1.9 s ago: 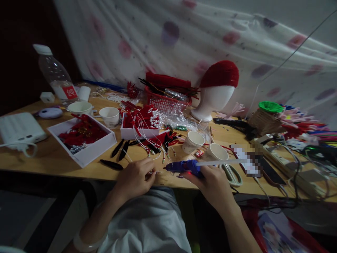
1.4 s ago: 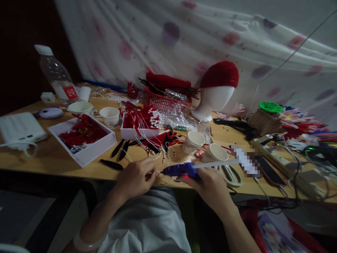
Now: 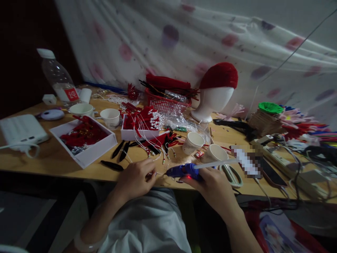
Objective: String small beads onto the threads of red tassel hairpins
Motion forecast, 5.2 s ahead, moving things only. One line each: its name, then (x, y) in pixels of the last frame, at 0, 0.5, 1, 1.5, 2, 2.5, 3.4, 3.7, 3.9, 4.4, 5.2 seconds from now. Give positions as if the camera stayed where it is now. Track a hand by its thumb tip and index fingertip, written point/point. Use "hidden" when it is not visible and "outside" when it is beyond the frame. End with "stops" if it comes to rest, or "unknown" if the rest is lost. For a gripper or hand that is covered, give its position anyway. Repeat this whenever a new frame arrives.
blue hot glue gun: (186, 171) (181, 171) (286, 140) (236, 149) stops
thin white thread: (158, 173) (157, 174) (157, 173) (157, 172) (158, 171) (158, 169) (159, 172) (152, 162) (154, 163) (157, 170) (153, 162)
left hand: (153, 171)/(150, 177) (153, 171)/(151, 178) (152, 171)/(151, 177) (152, 171)/(151, 177) (153, 170)/(152, 175) (153, 167)/(153, 173) (155, 167)/(154, 173) (150, 160)/(148, 165) (152, 164)/(150, 169) (156, 168)/(154, 174) (152, 163)/(148, 168)
right hand: (182, 177)/(194, 182) (181, 178)/(192, 181) (264, 146)/(264, 150) (230, 149)/(234, 153) (177, 175)/(175, 166) (161, 170)/(158, 172) (164, 173)/(163, 177) (184, 169)/(177, 172) (163, 169)/(159, 165) (161, 171)/(160, 178) (156, 166)/(154, 173)

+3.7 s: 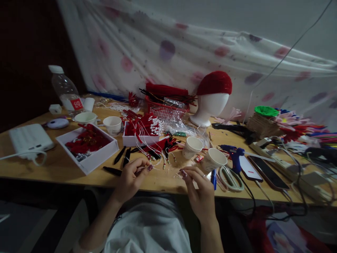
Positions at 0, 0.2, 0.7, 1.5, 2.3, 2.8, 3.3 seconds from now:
thin white thread: (153, 167) (155, 168) (158, 175) (154, 167) (153, 167) (151, 169) (171, 223)
left hand: (151, 166)/(149, 170) (153, 169)/(151, 174) (157, 173)/(155, 179) (152, 168)/(149, 173) (152, 167)/(153, 171) (156, 170)/(156, 171) (178, 219)/(181, 217)
right hand: (184, 174)/(177, 177) (163, 174)/(159, 170) (162, 176)/(161, 183) (156, 171)/(155, 178) (158, 164)/(154, 163) (225, 177)/(215, 185) (161, 221)/(163, 233)

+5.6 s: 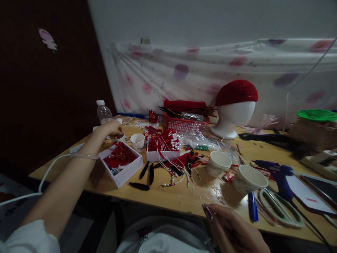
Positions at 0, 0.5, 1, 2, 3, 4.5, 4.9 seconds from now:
thin white thread: hidden hidden (193, 213) (182, 208) (184, 210) (185, 210) (182, 212)
small dark bead: hidden hidden (173, 178) (180, 203) (182, 206) hidden hidden
left hand: (126, 136)/(121, 136) (124, 127)/(119, 127) (176, 177)/(171, 177) (184, 201)/(182, 200) (185, 203)/(183, 204) (181, 209)/(184, 210) (185, 213)/(178, 214)

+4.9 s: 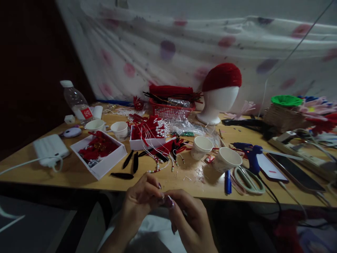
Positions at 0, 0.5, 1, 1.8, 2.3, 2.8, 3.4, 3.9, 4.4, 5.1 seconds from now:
thin white thread: (164, 196) (165, 196) (150, 178) (170, 183) (177, 180) (182, 182) (182, 178) (182, 179) (181, 179) (178, 180)
left hand: (165, 197)/(160, 198) (166, 196)/(162, 199) (114, 164)/(112, 165) (165, 193)/(166, 196) (170, 189)/(169, 195) (195, 127)/(201, 129) (207, 142)/(206, 140) (208, 142)/(205, 140) (206, 130)/(203, 128) (171, 180)/(169, 180)
right hand: (168, 200)/(159, 203) (169, 196)/(164, 205) (185, 188)/(184, 191) (171, 194)/(161, 199) (174, 196)/(170, 203) (196, 174)/(191, 179) (194, 173)/(188, 179) (192, 172)/(187, 178) (192, 171)/(186, 177) (179, 190)/(174, 196)

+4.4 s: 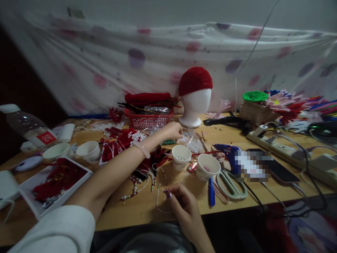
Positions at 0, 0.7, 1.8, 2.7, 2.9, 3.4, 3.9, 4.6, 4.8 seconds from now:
thin white thread: (157, 203) (149, 209) (151, 211) (153, 209) (154, 209) (154, 209) (153, 207) (131, 196) (136, 193)
small silvery bead: hidden (140, 217) (140, 227) hidden hidden hidden hidden (86, 212) (94, 210)
left hand: (185, 136)/(183, 135) (138, 214)/(141, 209) (142, 229)/(141, 223) (140, 226)/(139, 226) (139, 229)/(139, 230) (137, 228)/(138, 230) (135, 222)/(135, 236) (85, 205)/(92, 204) (95, 203)/(102, 205)
right hand: (168, 191)/(165, 197) (149, 224)/(146, 231) (145, 233)/(145, 242) (145, 234)/(138, 234) (145, 234)/(137, 237) (145, 236)/(137, 238) (148, 231)/(141, 230) (169, 192)/(167, 193) (171, 189)/(170, 191)

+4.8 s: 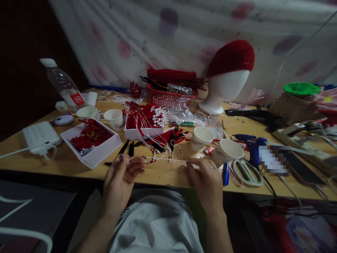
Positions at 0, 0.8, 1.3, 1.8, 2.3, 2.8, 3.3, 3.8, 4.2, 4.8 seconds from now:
thin white thread: (160, 159) (175, 164) (173, 165) (175, 165) (174, 168) (179, 175) (187, 175) (185, 175) stops
left hand: (130, 156)/(132, 161) (150, 168)/(149, 174) (154, 166)/(154, 174) (157, 169)/(156, 175) (171, 180)/(169, 187) (166, 186)/(168, 192) (161, 180)/(164, 187) (161, 177)/(163, 185) (162, 178)/(163, 180) (161, 178)/(163, 185)
right hand: (190, 164)/(188, 165) (215, 167)/(213, 167) (214, 171)/(216, 175) (208, 163)/(202, 184) (192, 180)/(188, 169) (170, 190)/(165, 198) (172, 190)/(167, 194) (172, 188)/(166, 189) stops

